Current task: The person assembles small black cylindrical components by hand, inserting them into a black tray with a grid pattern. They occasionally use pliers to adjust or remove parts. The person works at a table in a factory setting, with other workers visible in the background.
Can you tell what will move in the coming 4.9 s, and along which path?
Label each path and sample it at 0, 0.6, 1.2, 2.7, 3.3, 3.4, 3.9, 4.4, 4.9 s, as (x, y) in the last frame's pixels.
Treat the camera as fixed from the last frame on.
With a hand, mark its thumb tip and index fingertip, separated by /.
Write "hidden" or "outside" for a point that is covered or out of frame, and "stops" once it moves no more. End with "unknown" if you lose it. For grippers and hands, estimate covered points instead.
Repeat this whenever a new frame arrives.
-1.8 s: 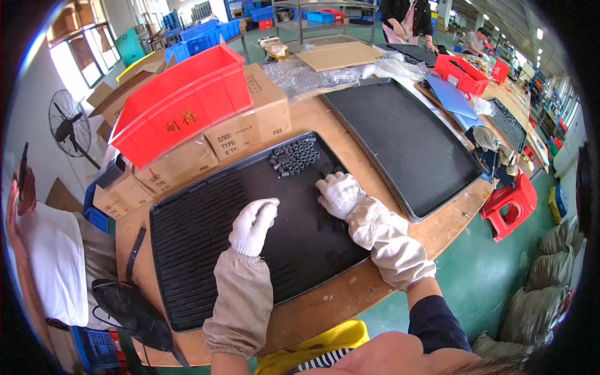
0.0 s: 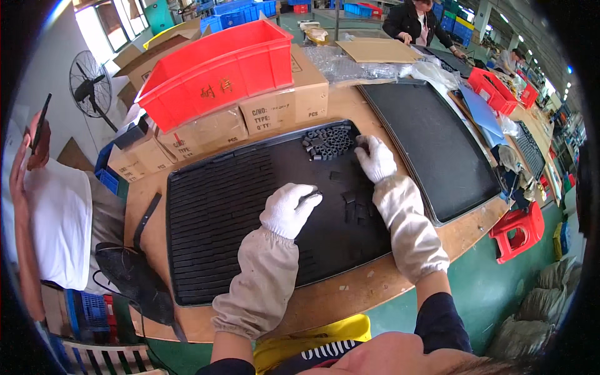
flat black sleeve piece: (310, 195) (306, 193) (317, 198) (320, 228) hidden hidden hidden hidden hidden
small black tube: hidden (331, 166) (333, 193) hidden hidden hidden hidden hidden hidden
flat black sleeve piece: hidden hidden hidden hidden hidden hidden (323, 198) (323, 204) (302, 188)
left hand: (317, 199)/(311, 188) (315, 198)/(311, 188) (325, 205)/(321, 196) (305, 183)/(305, 177) (313, 189)/(317, 186) (315, 191)/(318, 187) (327, 207)/(325, 188) (329, 214)/(323, 198) (312, 193)/(306, 184)
right hand: (357, 149)/(359, 139) (339, 170)/(336, 159) (340, 200)/(335, 187) (324, 230)/(315, 219) (343, 192)/(338, 171) (342, 194)/(337, 176) (334, 195)/(333, 184) (332, 197)/(330, 184) (352, 150)/(352, 144)

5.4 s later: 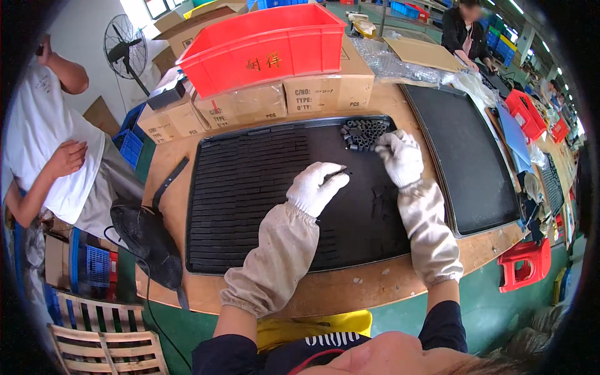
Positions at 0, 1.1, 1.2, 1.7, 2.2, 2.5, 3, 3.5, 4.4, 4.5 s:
flat black sleeve piece: (337, 172) (352, 194) (340, 208) hidden hidden hidden hidden hidden hidden hidden
flat black sleeve piece: hidden hidden hidden hidden hidden hidden (370, 156) (355, 179) (330, 155) (332, 155)
left hand: (343, 180)/(339, 169) (336, 163)/(334, 156) (328, 158)/(328, 153) (328, 164)/(329, 156) (347, 136)/(344, 128) (350, 134)/(349, 127) (361, 154)/(360, 148) (358, 189)/(354, 183) (338, 158)/(337, 152) (340, 160)/(339, 152)
right hand: (382, 150)/(381, 144) (351, 197)/(351, 187) (343, 211)/(338, 201) (365, 185)/(361, 177) (387, 158)/(387, 154) (385, 160)/(386, 156) (375, 165)/(376, 155) (365, 179)/(363, 177) (359, 156)/(357, 146) (360, 157)/(357, 146)

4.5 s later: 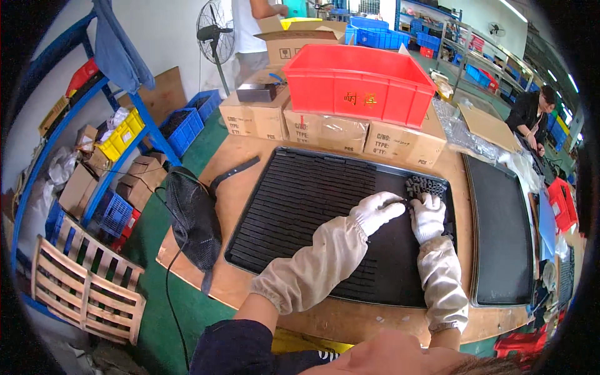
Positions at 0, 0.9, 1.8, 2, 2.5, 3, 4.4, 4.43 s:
flat black sleeve piece: (395, 202) (399, 221) (391, 243) (386, 247) hidden hidden hidden hidden
left hand: (401, 208)/(400, 201) (400, 228)/(398, 222) (394, 207)/(392, 202) (394, 209)/(392, 203) (394, 213)/(396, 209) (394, 214)/(396, 211) (398, 216)/(398, 215) (398, 217)/(398, 216)
right hand: (413, 211)/(415, 200) (411, 227)/(413, 220) (395, 247)/(395, 236) (386, 253)/(384, 243) (422, 227)/(427, 214) (428, 231)/(428, 219) (439, 210)/(442, 203) (436, 210)/(438, 203)

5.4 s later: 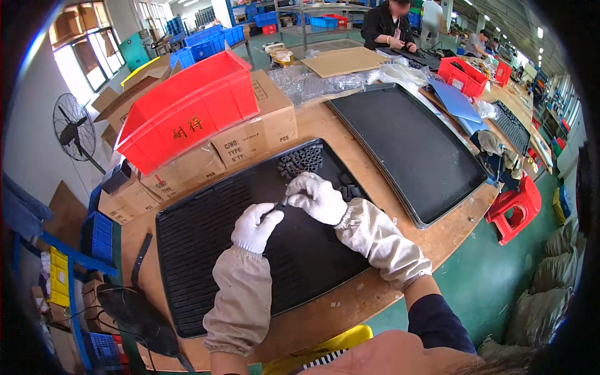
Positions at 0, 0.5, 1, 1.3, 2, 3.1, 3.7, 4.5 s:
flat black sleeve piece: (277, 207) (276, 208) (292, 202) (287, 229) (295, 234) hidden hidden hidden
flat black sleeve piece: hidden hidden hidden hidden hidden (282, 202) (284, 200) (269, 203)
left hand: (277, 215)/(273, 207) (277, 214)/(276, 208) (264, 203)/(262, 196) (261, 201)/(261, 197) (260, 199)/(265, 194) (277, 210)/(280, 203) (284, 212)/(283, 191) (264, 206)/(266, 202)
right hand: (290, 201)/(290, 194) (287, 211)/(285, 202) (293, 209)/(288, 198) (294, 233)/(285, 225) (300, 239)/(288, 233) (293, 208)/(292, 197) (298, 199)/(289, 189) (280, 207)/(279, 213)

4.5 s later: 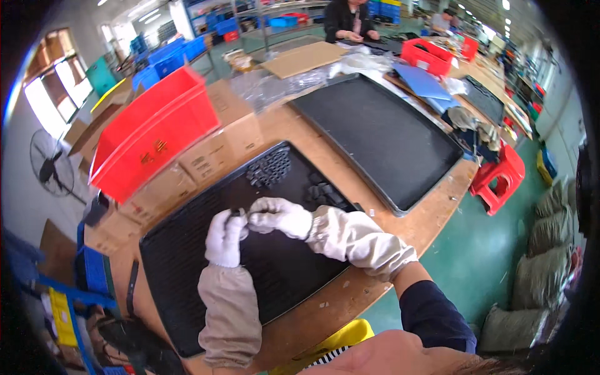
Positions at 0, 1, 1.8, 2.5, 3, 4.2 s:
flat black sleeve piece: (241, 215) (248, 219) (253, 219) (253, 217) hidden (303, 237)
left hand: (237, 219)/(238, 214) (250, 225)/(244, 221) (259, 227)/(255, 219) (254, 219)/(256, 217) (284, 228)/(287, 223) (299, 244)/(303, 231)
right hand: (252, 217)/(252, 224) (252, 222)/(251, 215) (258, 218)/(259, 216) (328, 247)/(329, 237) (332, 282)/(334, 275) (315, 237)/(311, 230)

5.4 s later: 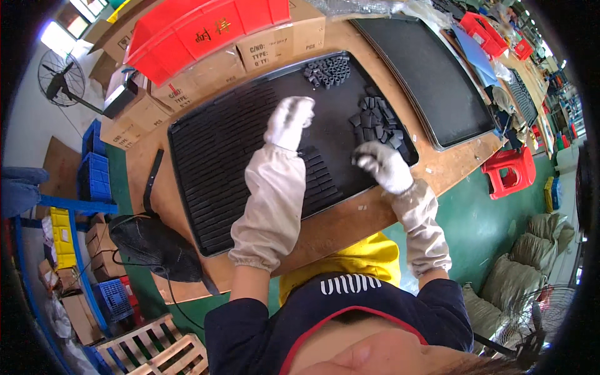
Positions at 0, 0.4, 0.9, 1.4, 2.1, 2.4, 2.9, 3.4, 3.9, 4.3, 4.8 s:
blue-handled pliers: hidden hidden hidden hidden hidden hidden (116, 79) hidden hidden hidden (66, 88)
flat black sleeve piece: (359, 159) (352, 187) hidden hidden hidden hidden hidden hidden hidden hidden hidden
flat black sleeve piece: hidden hidden hidden (357, 146) (332, 127) (332, 123) (319, 117) (327, 127) stops
left hand: (309, 104)/(309, 104) (316, 110)/(317, 109) (366, 180)/(361, 181) (351, 151)/(353, 142) (333, 134)/(334, 128) (337, 133)/(335, 122) (328, 122)/(320, 111) (128, 53)/(127, 51) (134, 72)/(133, 72) (129, 73)/(126, 75) (61, 75)/(56, 79)
right hand: (359, 161)/(357, 151) (375, 182)/(358, 177) (384, 165)/(381, 157) (362, 154)/(364, 147) (356, 83)/(354, 76) (343, 85)/(342, 77) (345, 83)/(346, 77) (357, 165)/(357, 151) (336, 194)/(340, 179) (330, 194)/(342, 175) (333, 199)/(340, 184)

